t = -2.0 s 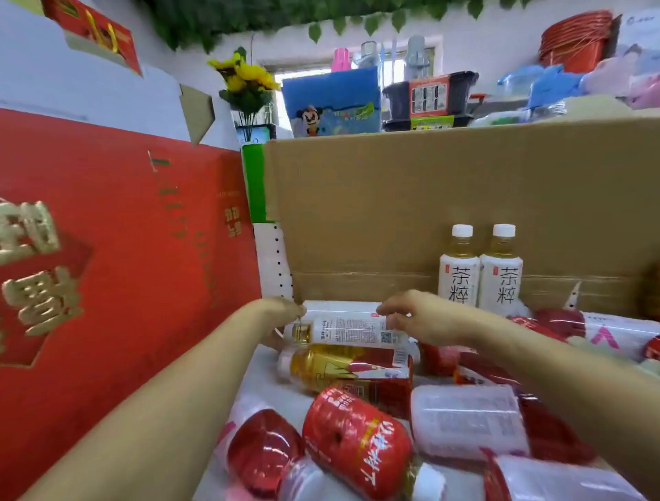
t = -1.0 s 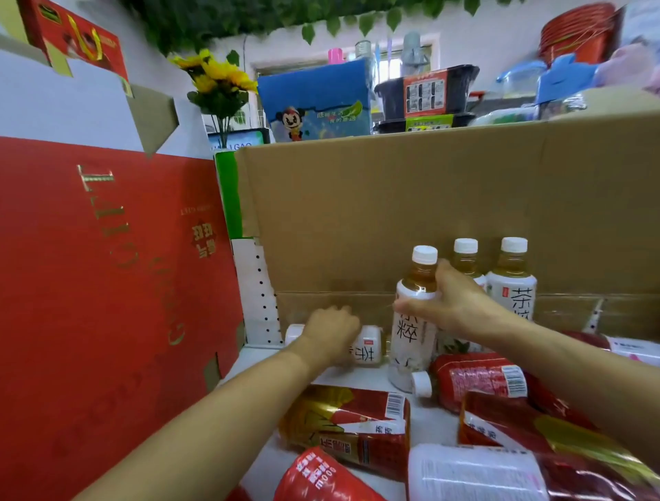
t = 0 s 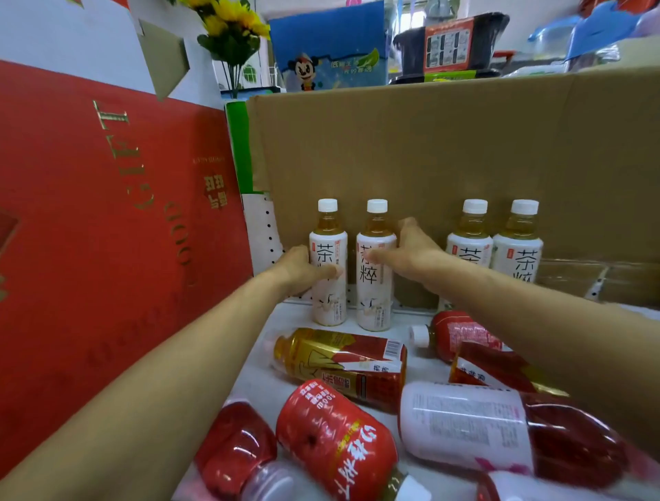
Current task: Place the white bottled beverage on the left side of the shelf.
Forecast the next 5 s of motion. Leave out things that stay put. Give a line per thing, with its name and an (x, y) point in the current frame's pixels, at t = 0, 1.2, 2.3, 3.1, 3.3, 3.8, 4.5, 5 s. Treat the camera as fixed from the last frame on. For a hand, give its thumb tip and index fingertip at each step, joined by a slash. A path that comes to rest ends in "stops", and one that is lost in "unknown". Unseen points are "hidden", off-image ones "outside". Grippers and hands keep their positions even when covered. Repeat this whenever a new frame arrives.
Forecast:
white-label tea bottle: (375, 269) (379, 245) stops
white-label tea bottle: (328, 265) (330, 222) stops
gold energy drink bottle: (340, 364) (329, 301) (335, 271) stops
small red juice bottle: (459, 334) (455, 310) (389, 309) stops
small red juice bottle: (340, 442) (340, 442) (340, 442) (340, 378) (351, 365) (362, 374) stops
pink vitamin water bottle: (235, 452) (235, 452) (235, 452) (234, 446) (237, 407) (266, 360) (285, 412) (285, 412)
pink vitamin water bottle: (547, 489) (547, 489) (547, 489) (547, 489) (547, 489) (547, 489) (562, 481) (454, 368)
left hand: (338, 269)/(332, 260) (340, 238)/(326, 223) (260, 385)/(262, 342) (233, 476)/(273, 387) (253, 444)/(266, 360) (296, 341)/(277, 311) outside/(618, 482) outside/(488, 412)
right hand: (366, 256)/(390, 228) (444, 273)/(463, 276) (359, 458)/(351, 383) (319, 345)/(340, 331) (326, 332)/(343, 318) (398, 372)/(382, 338) outside outside/(655, 413)

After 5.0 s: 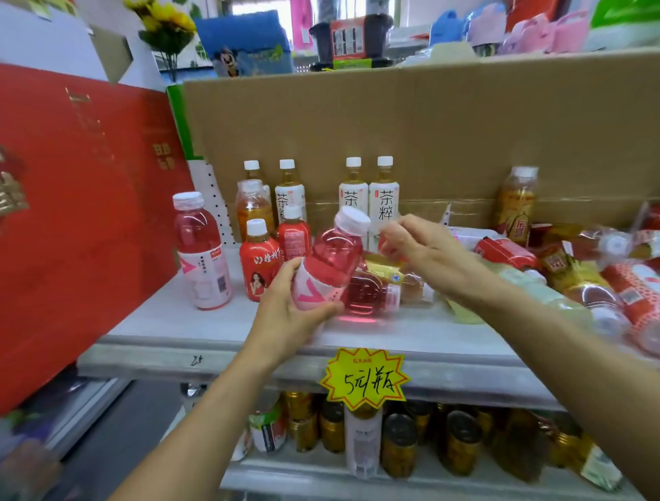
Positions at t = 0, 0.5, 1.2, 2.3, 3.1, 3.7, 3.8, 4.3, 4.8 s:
pink vitamin water bottle: (328, 263) (238, 269) (229, 263) (226, 269) stops
pink vitamin water bottle: (363, 293) (331, 280) (278, 255) (284, 254) stops
gold energy drink bottle: (394, 279) (394, 279) (394, 279) (355, 228) (342, 235) (348, 227) (358, 202) stops
small red juice bottle: (396, 243) (396, 243) hidden (412, 249) (384, 234) (381, 239) stops
pale yellow C100 bottle: (458, 277) (458, 277) (458, 277) (458, 277) (458, 277) (458, 277) (458, 277) (457, 290) (422, 271)
pale yellow C100 bottle: (536, 294) (536, 294) (536, 294) (536, 294) (536, 294) (536, 294) (536, 294) (534, 305) (515, 307)
left hand: (342, 309)/(318, 263) (267, 289)/(228, 254) (255, 283)/(188, 228) (371, 249)/(341, 219) (359, 241)/(323, 220) (367, 247)/(320, 217) (400, 249)/(352, 217) (484, 270)/(428, 266) (438, 276)/(406, 253)
right hand: (381, 228)/(381, 246) (366, 291)/(368, 262) (268, 217)/(271, 184) (414, 235)/(397, 227) (384, 255)/(374, 227) (399, 226)/(399, 213) (435, 214)/(428, 208) (502, 269)/(519, 274) (482, 296)/(495, 292)

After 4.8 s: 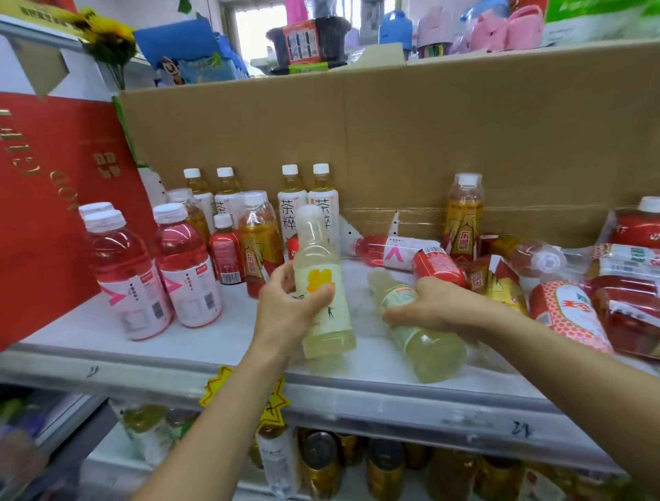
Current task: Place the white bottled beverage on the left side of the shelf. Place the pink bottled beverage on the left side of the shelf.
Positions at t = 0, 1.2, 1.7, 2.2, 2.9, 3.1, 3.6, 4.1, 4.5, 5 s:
pale yellow C100 bottle: (321, 287) (251, 268) stops
pale yellow C100 bottle: (418, 329) (309, 261) stops
pink vitamin water bottle: (397, 251) (397, 251) (397, 249) (387, 253) (379, 230) (382, 228) (386, 227) (385, 199) stops
small red juice bottle: (440, 268) hidden (427, 268) (445, 254) (438, 256) (432, 254) stops
gold energy drink bottle: (500, 287) (500, 287) (500, 287) (500, 287) (500, 287) (500, 287) (500, 287) (555, 312) (489, 308) (469, 300)
lychee soda bottle: (567, 315) (567, 315) (567, 315) (567, 315) (567, 315) (567, 315) (567, 315) (569, 339) (558, 341) (553, 304)
left hand: (336, 293)/(311, 267) (313, 278)/(308, 222) (392, 252)/(391, 244) (370, 240)/(369, 242) (393, 189)/(370, 176) (400, 191)/(381, 174) (406, 215)/(377, 178) (543, 298)/(488, 269) (472, 323)/(435, 291) (456, 322)/(410, 281)
right hand: (383, 316)/(408, 311) (368, 287)/(379, 249) (432, 267)/(429, 247) (440, 217)/(455, 209) (429, 223)/(438, 219) (426, 222)/(429, 217) (490, 246)/(470, 242) (556, 291)/(564, 286) (526, 302)/(565, 286) (531, 305)/(557, 261)

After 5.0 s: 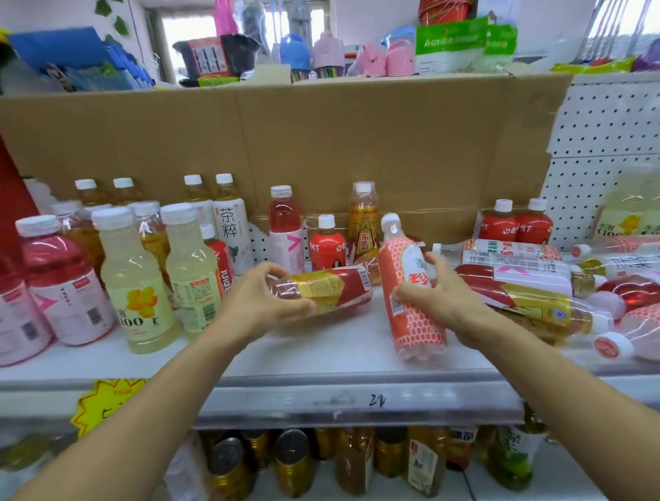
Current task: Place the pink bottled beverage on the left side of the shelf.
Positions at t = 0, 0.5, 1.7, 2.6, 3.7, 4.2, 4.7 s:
gold energy drink bottle: (320, 291) (296, 275) (284, 253) stops
lychee soda bottle: (409, 291) (392, 264) (330, 249) stops
gold energy drink bottle: (398, 254) (398, 254) (414, 252) (416, 229) (432, 221) (436, 211) (436, 211)
lychee soda bottle: (500, 249) (500, 249) (500, 249) (511, 248) (482, 213) (481, 205) (481, 205)
gold energy drink bottle: (531, 310) (531, 310) (531, 310) (531, 310) (531, 310) (539, 310) (486, 304)
left hand: (324, 314)/(293, 280) (319, 248)/(287, 207) (414, 270)/(403, 240) (423, 198)/(411, 183) (446, 223)/(434, 193) (540, 326)/(505, 273) (492, 333)/(455, 290)
right hand: (390, 294)/(417, 255) (367, 297)/(391, 257) (457, 264)/(454, 246) (454, 238)/(453, 248) (479, 181)/(476, 178) (511, 264)/(501, 258) (513, 281)/(526, 280)

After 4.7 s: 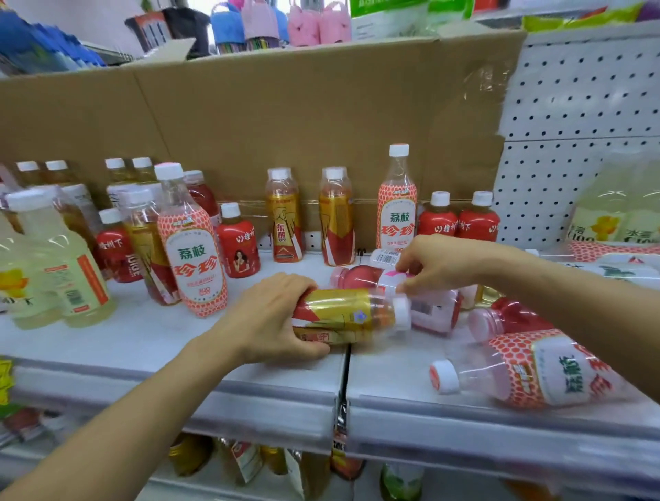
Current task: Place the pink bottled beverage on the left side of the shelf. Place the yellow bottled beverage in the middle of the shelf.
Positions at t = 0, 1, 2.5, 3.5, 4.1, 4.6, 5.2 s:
gold energy drink bottle: (340, 315) (272, 255) stops
pink vitamin water bottle: (402, 292) (325, 251) (331, 252) stops
white-label tea bottle: (390, 259) (390, 259) (450, 225) (431, 205) stops
white-label tea bottle: (608, 273) (608, 273) (533, 280) (493, 224) (503, 215) stops
lychee soda bottle: (541, 370) (541, 370) (541, 370) (541, 370) (485, 322) (420, 262) (423, 264)
pink vitamin water bottle: (510, 318) (510, 318) (510, 318) (510, 318) (592, 307) (544, 281) (507, 272)
left hand: (332, 348)/(323, 295) (300, 270)/(265, 248) (449, 265)/(423, 226) (448, 278)/(413, 261) (427, 275)/(416, 276) (446, 177)/(428, 155) (439, 213)/(406, 158)
right hand: (394, 290)/(412, 290) (298, 267)/(325, 233) (509, 291)/(509, 288) (505, 209)/(510, 195) (539, 323)/(515, 294) (506, 307)/(509, 259) (507, 331)/(516, 265)

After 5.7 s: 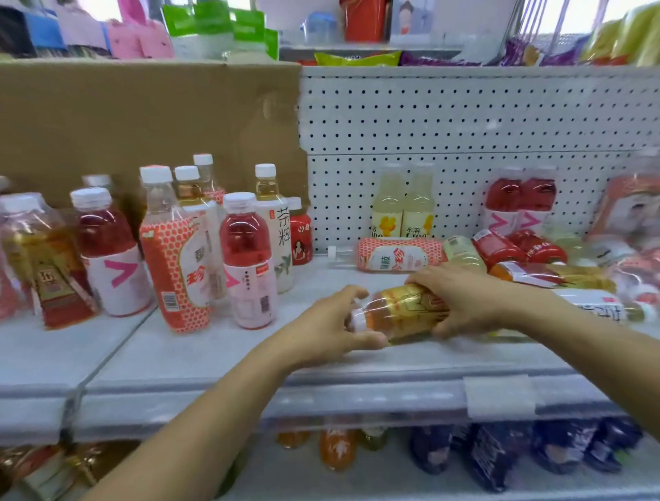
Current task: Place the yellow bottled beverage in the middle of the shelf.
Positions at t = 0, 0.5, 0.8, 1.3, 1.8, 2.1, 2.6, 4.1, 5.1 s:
gold energy drink bottle: (407, 310) (427, 260) (405, 249) (356, 233) (351, 223) (352, 224) (387, 217) stops
lychee soda bottle: (394, 255) (394, 255) (394, 255) (374, 256) (392, 217) (392, 216) (398, 215) stops
pale yellow C100 bottle: (464, 254) (464, 254) (464, 254) (464, 254) (464, 254) (464, 254) (464, 254) (405, 251) (417, 242)
white-label tea bottle: (588, 310) (588, 310) (588, 310) (588, 310) (588, 310) (588, 310) (588, 310) (538, 260) (462, 237)
left hand: (388, 337)/(372, 290) (404, 234)/(360, 197) (385, 233)/(371, 178) (349, 220)/(338, 178) (350, 211)/(339, 172) (350, 213)/(341, 168) (474, 262)/(453, 237) (412, 223)/(397, 181) (571, 281)/(560, 228)
right hand: (428, 330)/(402, 280) (384, 290)/(387, 250) (402, 249)/(392, 253) (382, 273)/(376, 242) (379, 228)/(385, 214) (378, 227)/(384, 216) (492, 256)/(476, 248) (553, 213)/(549, 191) (600, 299)/(573, 269)

